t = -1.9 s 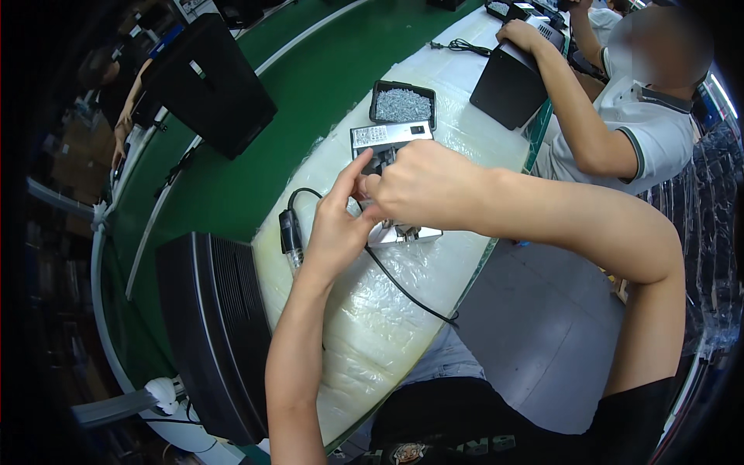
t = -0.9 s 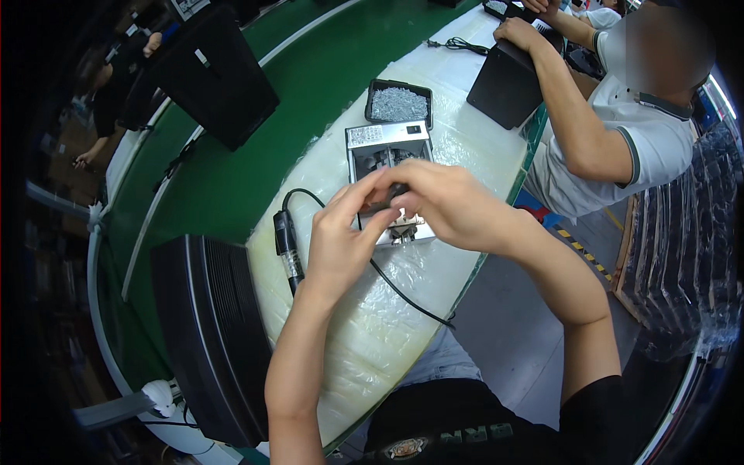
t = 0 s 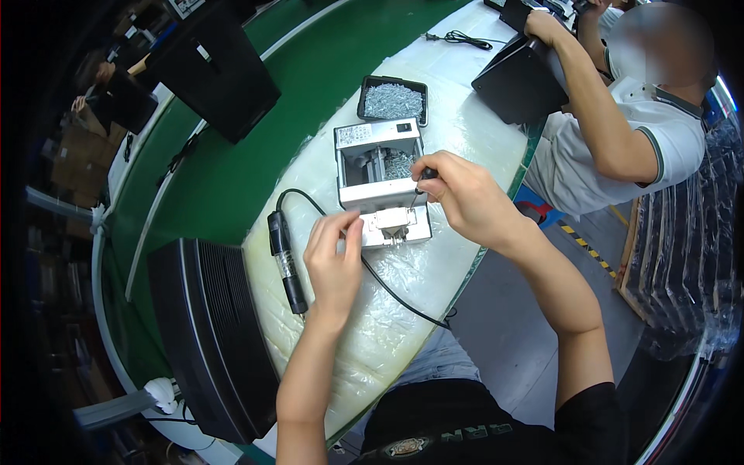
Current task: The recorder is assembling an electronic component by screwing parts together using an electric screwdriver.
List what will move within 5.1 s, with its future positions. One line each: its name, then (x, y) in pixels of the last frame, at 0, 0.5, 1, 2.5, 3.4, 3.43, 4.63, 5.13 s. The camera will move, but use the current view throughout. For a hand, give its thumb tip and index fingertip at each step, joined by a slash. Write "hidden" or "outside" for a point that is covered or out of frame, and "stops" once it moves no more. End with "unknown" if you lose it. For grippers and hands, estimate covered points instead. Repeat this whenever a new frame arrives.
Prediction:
small black-handled manual screwdriver: (424, 180) (417, 204) (422, 213) (415, 182) (421, 184) (424, 186) (425, 199) (431, 197)
left hand: (362, 224)/(356, 210) (381, 239)/(378, 235) (384, 238)/(381, 235) (382, 247)/(383, 236) stops
right hand: (428, 185)/(418, 172) (439, 205)/(415, 198) (452, 215)/(418, 211) (412, 197)/(419, 174) (414, 189)/(412, 178) (415, 189)/(414, 178) (421, 211)/(409, 197) (426, 213)/(420, 207)

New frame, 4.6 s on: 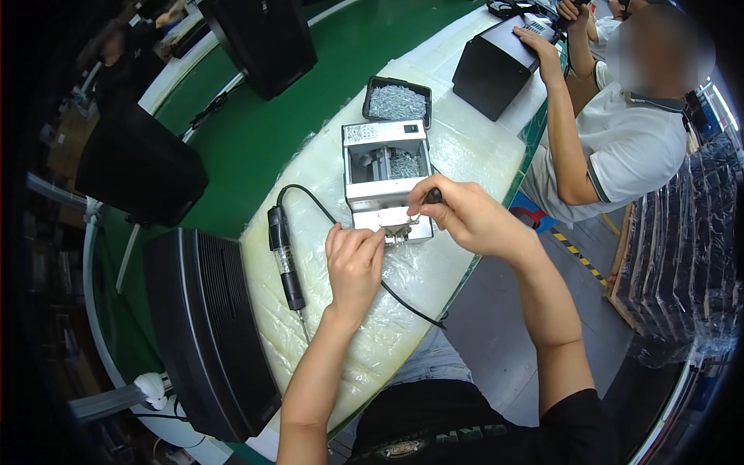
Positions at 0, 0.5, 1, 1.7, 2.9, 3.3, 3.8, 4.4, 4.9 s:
small black-handled manual screwdriver: (431, 198) (437, 196) (429, 194) (431, 199) (379, 194) (382, 191) (371, 199) (376, 201) (370, 197)
left hand: (381, 242)/(381, 234) (382, 243)/(382, 235) (381, 241)/(383, 233) (428, 211)/(417, 200) (374, 209)/(375, 201) (384, 210)/(377, 201) (377, 208)/(376, 205) (374, 215)/(373, 203) (374, 205)/(380, 203)
right hand: (427, 209)/(416, 195) (431, 211)/(426, 205) (417, 202)/(415, 184) (435, 199)/(421, 184) (376, 197)/(366, 185) (381, 194)/(371, 185) (377, 201)/(357, 198) (377, 206)/(361, 192) (372, 202)/(355, 194)

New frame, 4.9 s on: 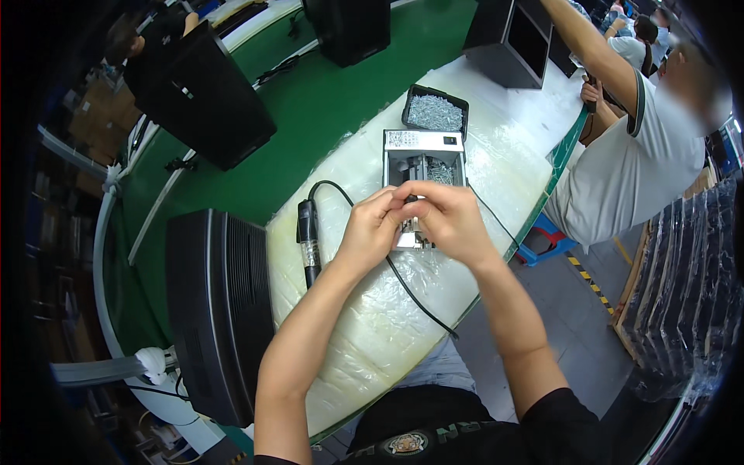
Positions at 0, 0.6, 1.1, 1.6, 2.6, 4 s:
small black-handled manual screwdriver: (412, 200) (439, 133) (453, 99) (457, 104) stops
left hand: (410, 208)/(415, 207) (395, 218)/(396, 200) (378, 327)/(378, 314) (378, 322)/(382, 315) (359, 341)/(364, 334) (315, 398)/(316, 392)
right hand: (410, 205)/(395, 195) (421, 199)/(408, 188) (453, 90)/(453, 87) (454, 137)/(457, 130) (674, 409)/outside (291, 287)/(299, 292)

